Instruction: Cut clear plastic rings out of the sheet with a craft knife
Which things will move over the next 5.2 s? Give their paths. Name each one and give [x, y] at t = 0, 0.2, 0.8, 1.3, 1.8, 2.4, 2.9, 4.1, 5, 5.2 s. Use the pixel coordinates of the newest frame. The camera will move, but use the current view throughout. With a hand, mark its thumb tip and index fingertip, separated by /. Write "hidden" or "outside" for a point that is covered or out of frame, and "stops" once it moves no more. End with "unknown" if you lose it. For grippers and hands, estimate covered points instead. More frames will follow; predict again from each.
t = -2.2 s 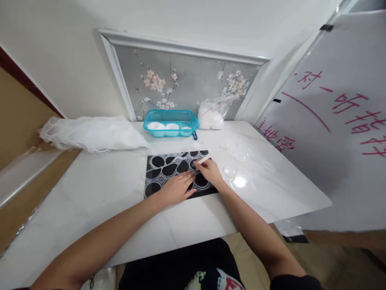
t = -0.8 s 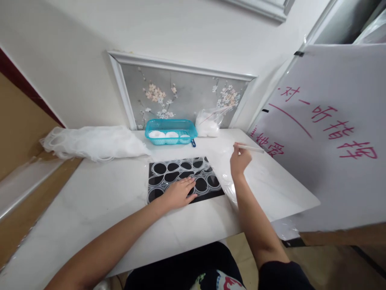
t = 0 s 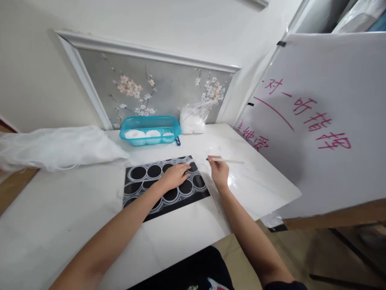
white craft knife: [226, 160] [202, 164] [201, 168] [239, 143] [216, 139] [196, 126] [194, 131] [225, 149] [233, 149] [236, 151]
bunch of clear plastic rings: hidden hidden hidden hidden [180, 150] [154, 143] [153, 148] [162, 150] [167, 163] [167, 163]
left hand: [189, 174]/[191, 167] [190, 176]/[191, 167] [190, 177]/[190, 165] [191, 176]/[187, 158] [175, 165]/[183, 140] [140, 137]/[138, 127] [127, 135]/[124, 123] [172, 167]/[173, 171] [168, 185]/[167, 187] [168, 187]/[166, 189]
right hand: [211, 158]/[207, 158] [194, 167]/[192, 169] [193, 170]/[189, 172] [222, 143]/[215, 143] [186, 151]/[186, 153] [178, 131]/[182, 131] [183, 131]/[187, 130] [178, 147]/[181, 141] [190, 142]/[193, 137] [190, 144]/[196, 138]

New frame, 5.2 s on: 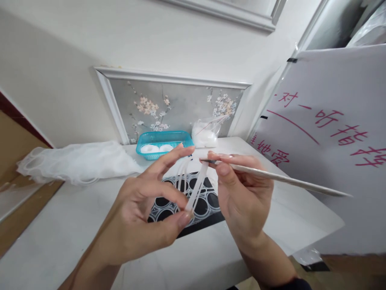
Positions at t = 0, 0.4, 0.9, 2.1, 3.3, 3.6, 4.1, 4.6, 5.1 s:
white craft knife: [274, 176] [263, 168] [289, 242] [253, 199] [249, 185] [236, 166] [221, 162] [222, 170] [219, 174]
bunch of clear plastic rings: [193, 185] [180, 206] [179, 192] [189, 180] [182, 177] [178, 161] [175, 164] [176, 174] [180, 177]
left hand: [193, 212]/[193, 215] [188, 198]/[186, 202] [180, 204]/[178, 206] [190, 215]/[190, 207] [184, 202]/[183, 197] [131, 169]/[180, 157] [117, 155]/[170, 150] [119, 158]/[169, 152] [142, 188]/[175, 154]
right hand: [217, 165]/[225, 160] [202, 165]/[203, 160] [213, 218]/[191, 217] [200, 164]/[197, 158] [195, 163]/[189, 160] [187, 168]/[183, 170] [182, 181]/[182, 183] [188, 198]/[189, 196] [192, 202]/[195, 197]

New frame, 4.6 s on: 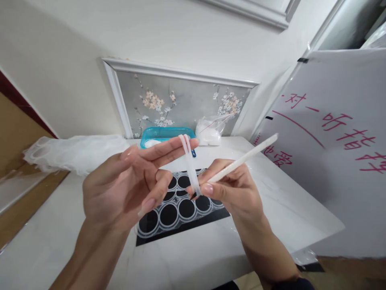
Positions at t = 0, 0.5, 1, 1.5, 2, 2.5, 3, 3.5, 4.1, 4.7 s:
white craft knife: [236, 164] [234, 167] [228, 167] [224, 165] [218, 162] [209, 147] [261, 131] [314, 126] [322, 122] [316, 118]
bunch of clear plastic rings: [191, 165] [194, 168] [194, 170] [191, 170] [177, 167] [184, 165] [170, 132] [172, 143] [169, 143] [167, 146]
left hand: [140, 144]/[185, 143] [158, 177]/[190, 145] [165, 174]/[174, 145] [179, 167]/[179, 143] [176, 162]/[181, 162] [193, 166]/[188, 158] [176, 134]/[171, 135] [175, 142]/[172, 140] [174, 141]/[173, 137] [171, 146]/[170, 144]
right hand: [200, 190]/[202, 187] [205, 193]/[208, 189] [205, 193]/[206, 191] [206, 188]/[206, 189] [178, 181]/[180, 185] [188, 165]/[185, 168] [227, 130]/[226, 132] [260, 123]/[262, 122] [277, 118]/[278, 117] [281, 118]/[286, 113]

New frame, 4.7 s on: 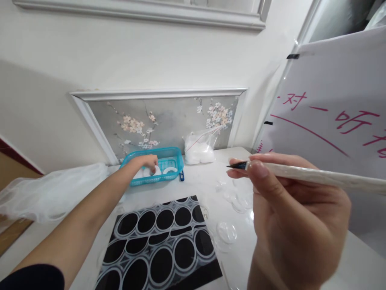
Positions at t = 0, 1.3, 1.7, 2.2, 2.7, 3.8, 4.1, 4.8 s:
white craft knife: [308, 175] [197, 192] [199, 177] [198, 176] [198, 178] [205, 171] [190, 182] [138, 238]
translucent plastic sheet of rings: [158, 244] [158, 251] [158, 249] [160, 230] [163, 228] [164, 228] [167, 228] [164, 235]
left hand: [159, 170]/[159, 167] [126, 226]/[126, 224] [112, 212]/[110, 215] [116, 214]/[116, 210] [131, 225]/[134, 210] [126, 224]/[130, 215] [131, 226]/[132, 214] outside/[130, 273]
right hand: [251, 162]/[252, 160] [199, 214]/[201, 214] [197, 193]/[197, 194] [194, 191]/[195, 192] [196, 193]/[198, 195] [197, 183]/[197, 183] [183, 196]/[182, 198] [121, 258]/[125, 257]

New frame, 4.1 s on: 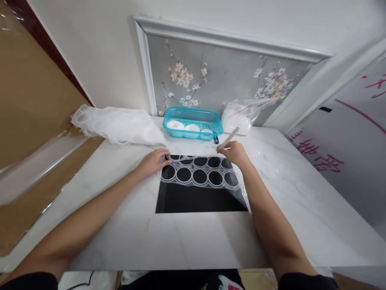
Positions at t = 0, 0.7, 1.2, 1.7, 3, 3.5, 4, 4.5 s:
white craft knife: [228, 139] [182, 168] [186, 168] [178, 186] [206, 170] [203, 187] [227, 164] [221, 170]
left hand: [171, 161]/[170, 154] [169, 199]/[171, 189] [171, 199]/[170, 185] [171, 199]/[169, 186] [172, 205]/[186, 196] [182, 202]/[186, 195] [182, 201]/[184, 194] [197, 198]/[196, 192]
right hand: [218, 150]/[217, 151] [170, 176]/[171, 177] [171, 177]/[170, 180] [174, 166]/[170, 169] [188, 178]/[187, 181] [190, 183]/[183, 186] [209, 161]/[206, 164] [204, 176]/[202, 179]

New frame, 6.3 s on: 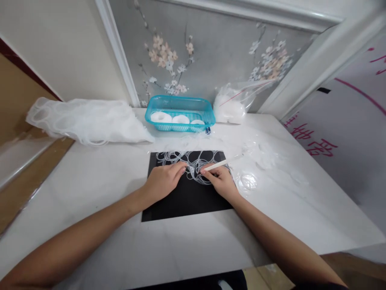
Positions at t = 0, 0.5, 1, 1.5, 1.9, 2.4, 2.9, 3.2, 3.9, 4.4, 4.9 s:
white craft knife: [221, 164] [217, 163] [215, 165] [216, 165] [217, 164] [218, 165] [217, 165] [218, 165] [242, 156] [227, 169] [227, 170]
left hand: [183, 169]/[187, 166] [181, 170]/[187, 169] [173, 152]/[164, 165] [157, 146]/[162, 157] [164, 154]/[168, 146] [156, 142]/[157, 131] [172, 150]/[175, 136] [164, 141]/[166, 128] [169, 160]/[166, 157] [177, 163]/[180, 155] [201, 210]/[205, 189]
right hand: [202, 168]/[201, 173] [199, 171]/[199, 177] [200, 172]/[199, 176] [200, 172]/[199, 177] [200, 172]/[199, 176] [200, 172]/[199, 176] [200, 172]/[199, 176] [200, 173]/[199, 176] [222, 162]/[220, 166] [213, 173]/[211, 177] [210, 175]/[209, 177]

